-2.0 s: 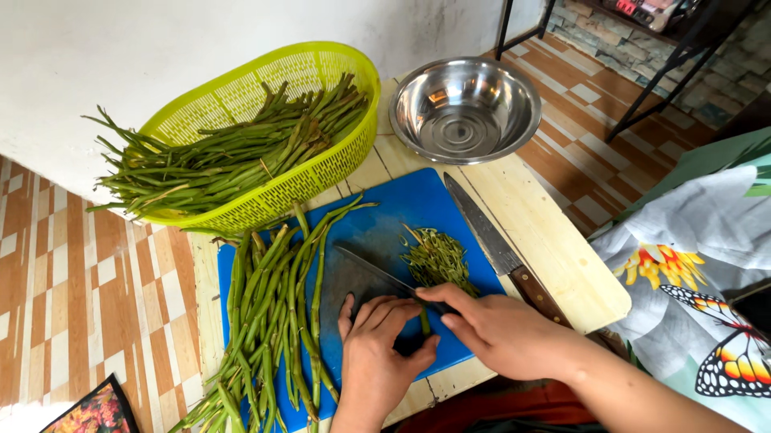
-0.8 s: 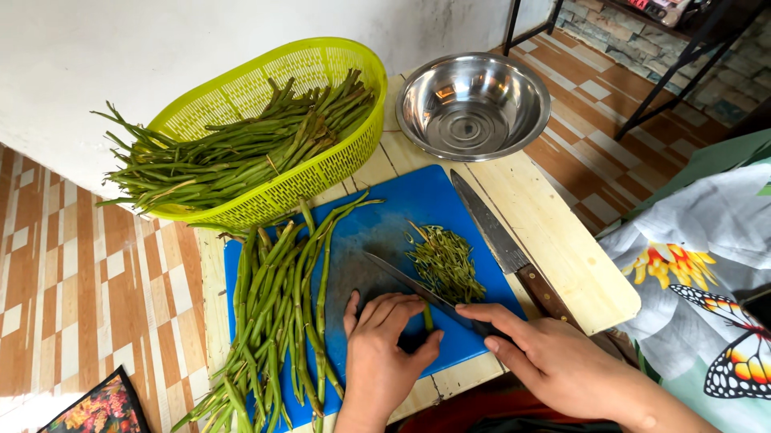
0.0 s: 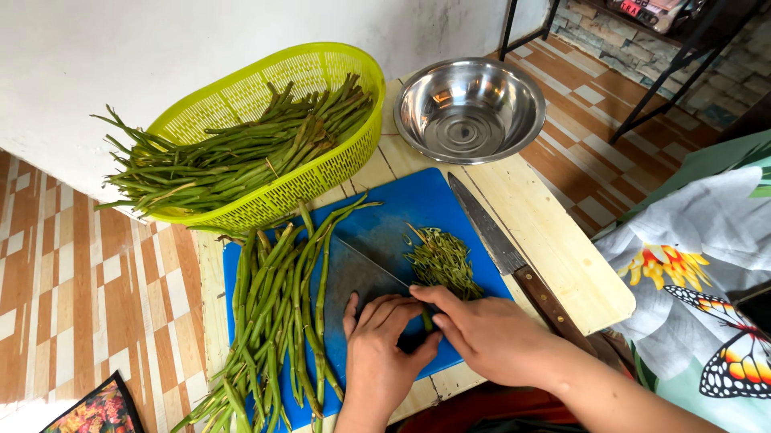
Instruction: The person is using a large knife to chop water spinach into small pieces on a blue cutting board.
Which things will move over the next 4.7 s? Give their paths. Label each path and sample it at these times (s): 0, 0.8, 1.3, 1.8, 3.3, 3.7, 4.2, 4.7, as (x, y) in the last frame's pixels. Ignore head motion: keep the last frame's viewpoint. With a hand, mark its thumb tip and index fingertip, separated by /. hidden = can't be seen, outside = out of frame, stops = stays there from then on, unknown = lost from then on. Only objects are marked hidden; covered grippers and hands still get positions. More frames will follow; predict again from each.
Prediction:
black-handled kitchen knife: (395, 279) (429, 298) (426, 296) (427, 297) (429, 293) (426, 305) stops
right hand: (440, 324)/(419, 289) (487, 349)/(459, 307) (487, 347)/(458, 309) (483, 352)/(455, 314) (477, 352)/(454, 300) (473, 366)/(450, 313) stops

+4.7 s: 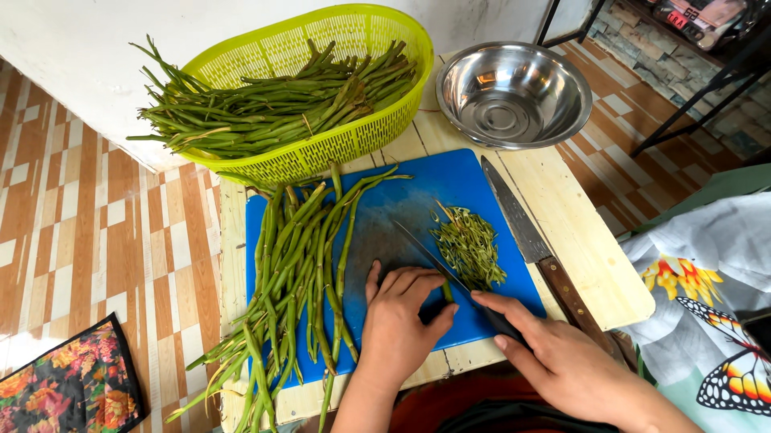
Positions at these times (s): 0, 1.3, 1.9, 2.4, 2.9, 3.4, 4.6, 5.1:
black-handled kitchen knife: (453, 279) (451, 274) (433, 252) (467, 287) (466, 269) (456, 272) (469, 283) (458, 275)
right hand: (495, 341)/(474, 289) (510, 339)/(482, 294) (473, 310)/(451, 264) (515, 358)/(489, 303) (509, 322)/(482, 275) (508, 332)/(482, 289) (516, 338)/(493, 292) (516, 334)/(485, 288)

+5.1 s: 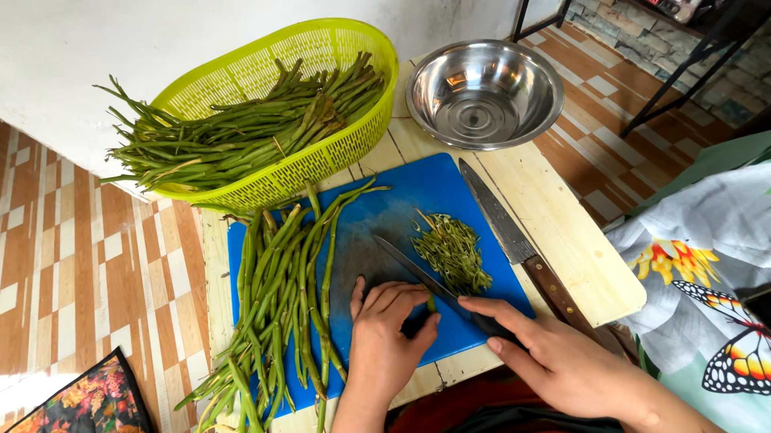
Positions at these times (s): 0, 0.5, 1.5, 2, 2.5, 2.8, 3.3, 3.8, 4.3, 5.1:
black-handled kitchen knife: (435, 287) (434, 287) (430, 283) (435, 287) (431, 287) (435, 285) (437, 281) (437, 278) (436, 280) (414, 273)
right hand: (496, 345)/(463, 299) (491, 348)/(464, 305) (478, 343)/(455, 294) (487, 343)/(460, 299) (478, 351)/(453, 298) (485, 342)/(458, 293) (485, 345)/(456, 293) (484, 334)/(459, 286) (493, 340)/(465, 295) (456, 324)/(434, 277)

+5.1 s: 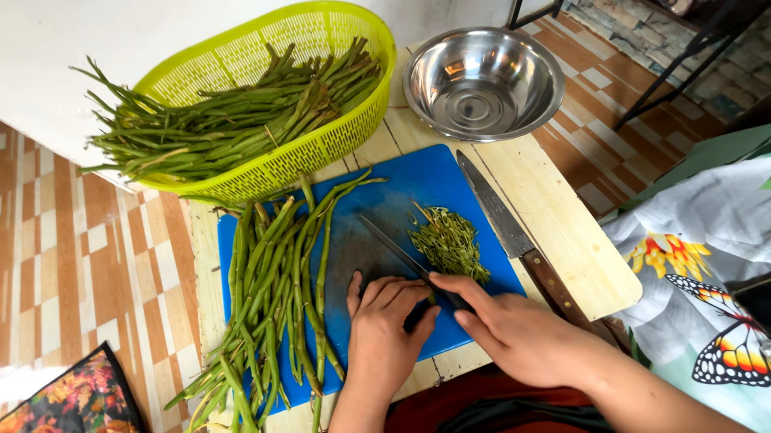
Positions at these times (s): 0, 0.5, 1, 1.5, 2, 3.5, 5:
black-handled kitchen knife: (416, 267) (444, 290) (438, 282) (433, 279) (419, 264) (454, 250) (435, 273)
right hand: (458, 319)/(435, 271) (492, 343)/(465, 296) (496, 342)/(470, 299) (486, 341)/(463, 296) (458, 320)/(437, 271) (502, 312)/(480, 266) (487, 333)/(460, 292)

